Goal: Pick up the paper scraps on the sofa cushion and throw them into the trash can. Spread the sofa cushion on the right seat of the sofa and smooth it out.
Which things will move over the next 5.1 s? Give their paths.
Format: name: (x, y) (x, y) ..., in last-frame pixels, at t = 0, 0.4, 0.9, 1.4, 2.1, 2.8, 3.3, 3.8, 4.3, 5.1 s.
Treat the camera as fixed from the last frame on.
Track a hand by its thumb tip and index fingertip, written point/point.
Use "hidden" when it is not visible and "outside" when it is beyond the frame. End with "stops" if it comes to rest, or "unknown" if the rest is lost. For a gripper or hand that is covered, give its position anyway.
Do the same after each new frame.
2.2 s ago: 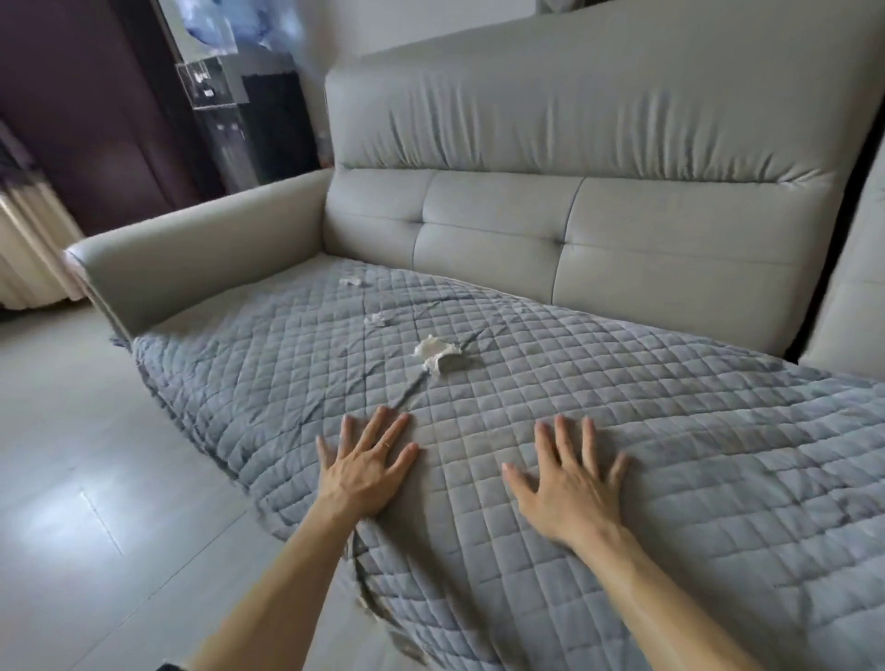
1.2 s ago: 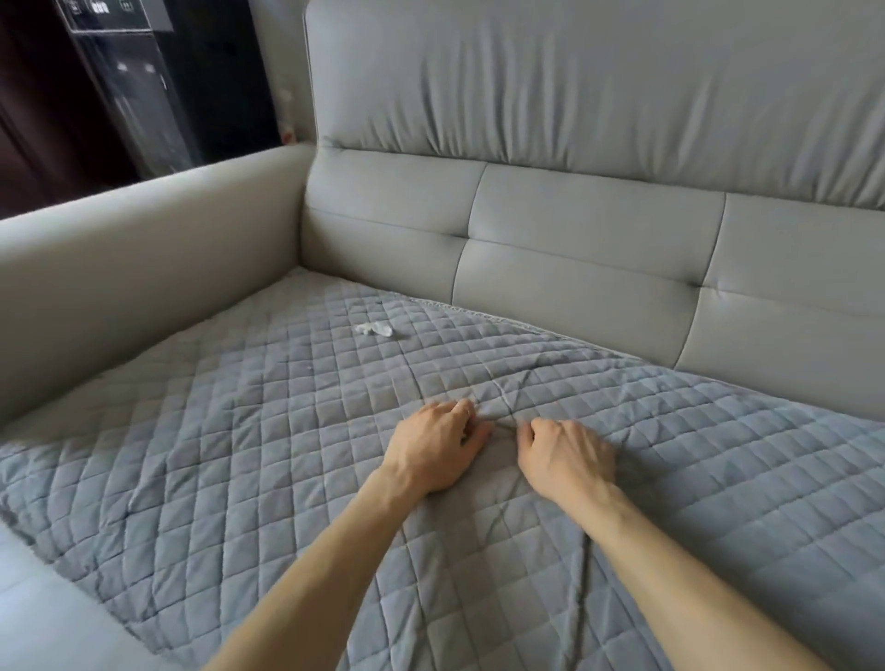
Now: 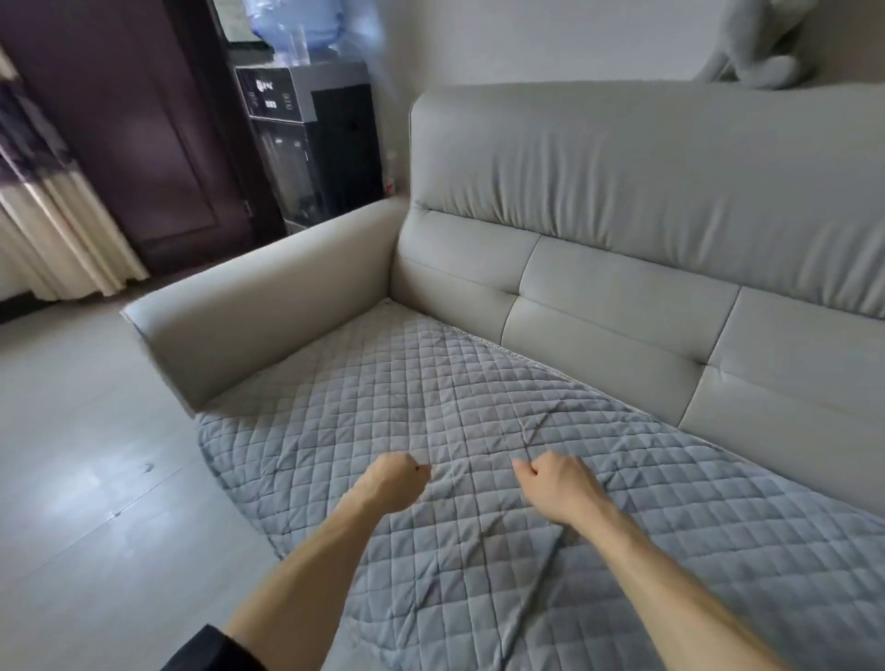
large crumpled white paper scrap: hidden hidden hidden hidden (307, 210) (140, 137) (167, 244) (181, 302) hidden hidden
left hand: (426, 463)/(410, 490) (320, 285)/(287, 347) (281, 356)/(267, 374) (313, 382)/(304, 406) (224, 168)/(199, 175) (35, 121)/(14, 135) (105, 250)/(87, 247) (150, 288)/(156, 299) (146, 258)/(149, 270) outside/(346, 5)
right hand: (516, 456)/(540, 496) (453, 282)/(496, 326) (369, 351)/(381, 370) (379, 375)/(388, 386) (304, 154)/(300, 149) (119, 93)/(117, 91) (166, 226)/(160, 223) (180, 278)/(179, 287) (172, 244)/(181, 251) outside

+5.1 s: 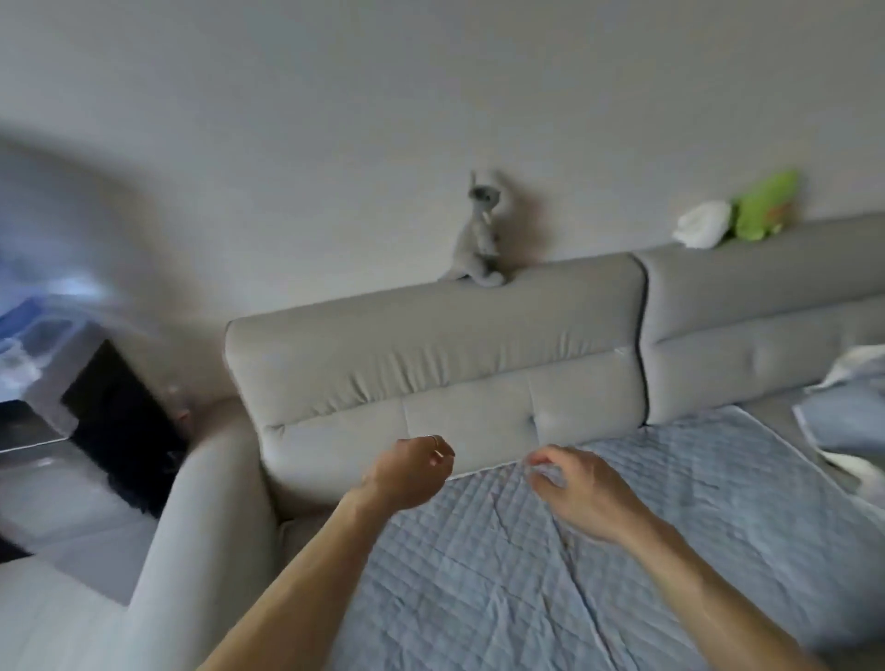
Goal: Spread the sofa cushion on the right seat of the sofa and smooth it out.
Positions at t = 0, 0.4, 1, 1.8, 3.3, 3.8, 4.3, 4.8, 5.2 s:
gray quilted sofa cushion with beige backing: (846, 422) (846, 422) (846, 422) (846, 422) outside outside (807, 483) (796, 493) (809, 497)
left hand: (448, 455)/(453, 456) (670, 429)/(670, 434) (831, 405)/(823, 412) outside (859, 449)/(817, 435) outside (828, 498)/(810, 496) (761, 452)/(731, 451) (774, 462)/(744, 471)
right hand: (530, 475)/(529, 465) (819, 454)/(812, 455) outside outside outside/(884, 436) (865, 399)/(866, 389) (817, 440)/(779, 428) (787, 423)/(771, 416) (774, 432)/(784, 442)

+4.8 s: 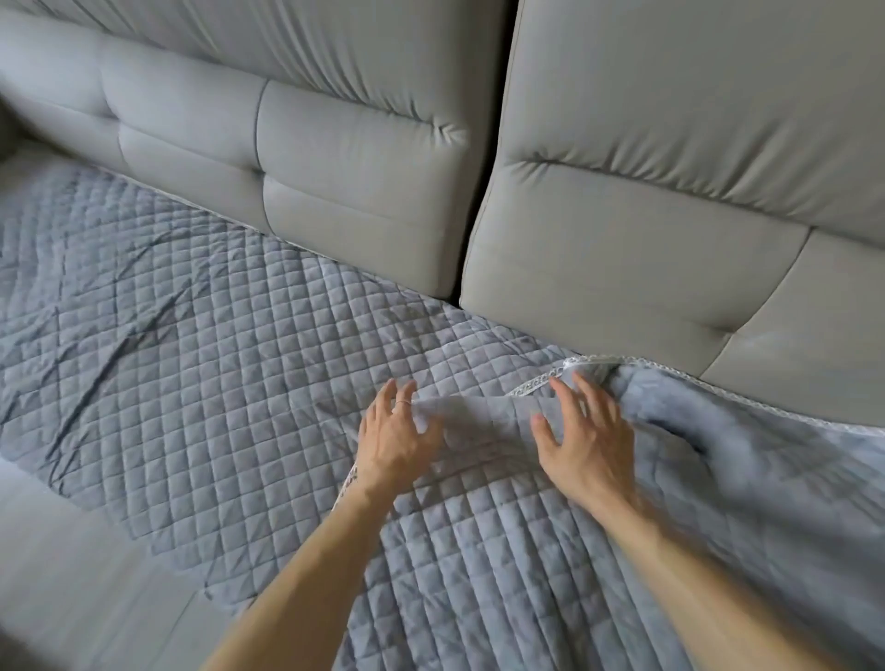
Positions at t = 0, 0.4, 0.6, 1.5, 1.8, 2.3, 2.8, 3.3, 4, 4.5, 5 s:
gray quilted sofa cushion with beige backing: (636, 533) (664, 549) (658, 561) (592, 532) (592, 532) (704, 625) (681, 640) (633, 607) (641, 635) (674, 646) (684, 639)
left hand: (436, 413)/(412, 379) (487, 450)/(455, 427) (476, 453)/(473, 438) (469, 442)/(468, 402) (649, 523)/(652, 486) outside outside outside outside outside outside
right hand: (540, 414)/(552, 390) (543, 417)/(570, 449) (513, 369)/(558, 416) (552, 448)/(571, 432) (725, 575)/(747, 540) outside outside outside outside outside outside

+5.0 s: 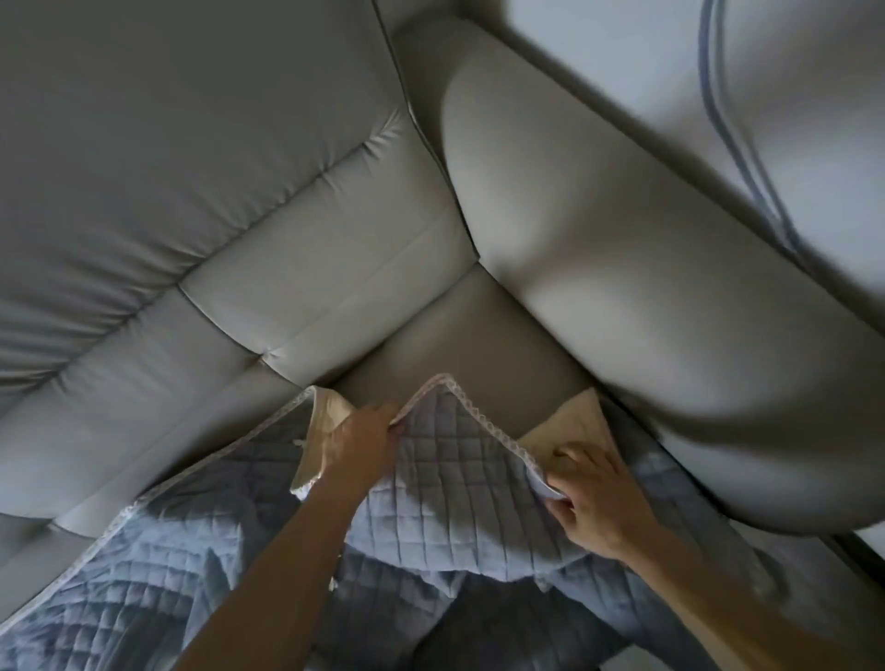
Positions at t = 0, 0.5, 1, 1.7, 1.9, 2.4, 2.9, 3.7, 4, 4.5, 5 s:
gray quilted sofa cushion with beige backing: (415, 553) (430, 481) (455, 513) (415, 513) (415, 518) (383, 567) (389, 543) (432, 473) (438, 471) (448, 456) (459, 456)
left hand: (402, 417)/(396, 414) (447, 318)/(429, 269) (473, 417)/(447, 385) (500, 532)/(473, 459) (440, 551)/(460, 498) (437, 618)/(422, 613) (378, 439)/(367, 428) (453, 401)/(424, 355) (423, 379)/(409, 337) (457, 327)/(450, 300) (460, 318)/(463, 286)
right hand: (552, 503)/(549, 483) (565, 381)/(593, 355) (550, 449)/(588, 409) (502, 436)/(557, 384) (503, 512)/(549, 448) (510, 561)/(547, 551) (571, 439)/(588, 416) (514, 419)/(528, 374) (495, 401)/(508, 359) (473, 324)/(482, 300) (471, 326)/(478, 286)

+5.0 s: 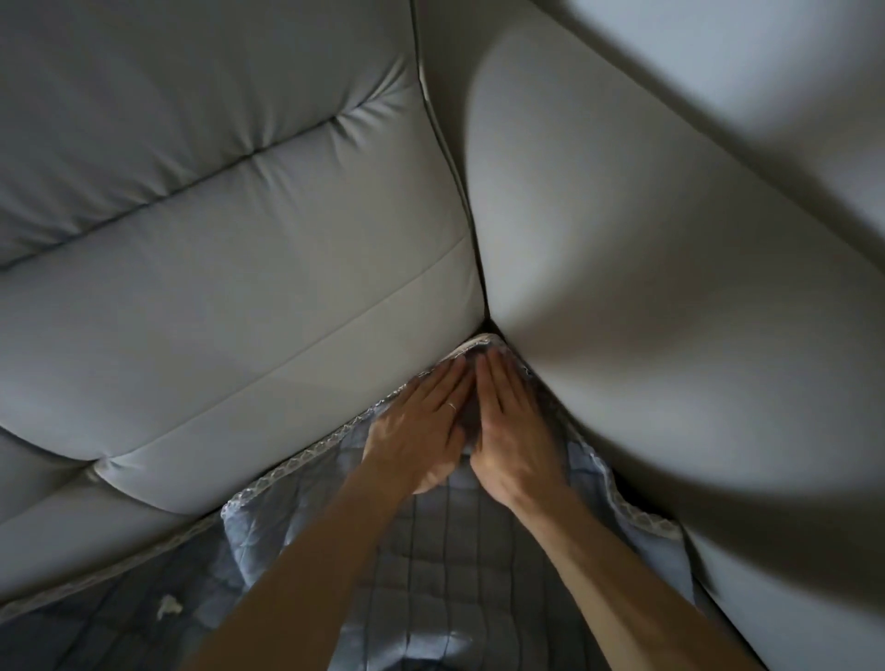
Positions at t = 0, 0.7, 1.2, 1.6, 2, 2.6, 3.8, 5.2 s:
gray quilted sofa cushion with beige backing: (422, 567) (416, 620) outside outside outside outside outside outside
left hand: (458, 414)/(466, 362) (445, 481)/(428, 430) (598, 642)/(546, 562) outside/(650, 667) outside/(629, 648) outside outside outside
right hand: (475, 426)/(488, 365) (484, 529)/(511, 471) outside outside outside/(711, 666) outside outside outside

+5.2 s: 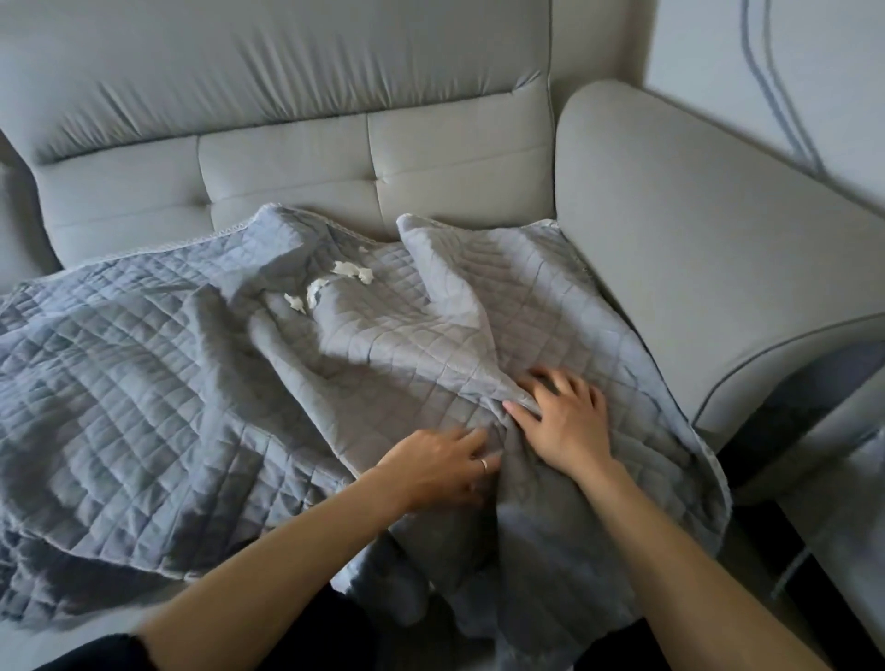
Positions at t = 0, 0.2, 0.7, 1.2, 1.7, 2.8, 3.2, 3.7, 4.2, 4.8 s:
gray quilted sofa cushion with beige backing: (359, 401) (354, 397) (344, 350) (341, 303) (316, 305) (313, 304) (350, 306) (358, 312) (356, 314) (377, 311)
left hand: (478, 502)/(488, 461) (481, 474)/(471, 455) (359, 275)/(355, 288) (321, 245)/(321, 245) (242, 259)/(267, 248) (344, 234)/(343, 246) (344, 243)/(344, 243) (337, 239)/(336, 240) (355, 248)/(350, 243) (387, 247)/(390, 235)
right hand: (509, 403)/(517, 381) (509, 401)/(519, 386) (415, 272)/(440, 259) (414, 292)/(426, 253) (369, 245)/(380, 231) (372, 257)/(393, 244) (407, 224)/(422, 232) (404, 245)/(418, 233) (407, 245)/(414, 232) (398, 248)/(400, 232)

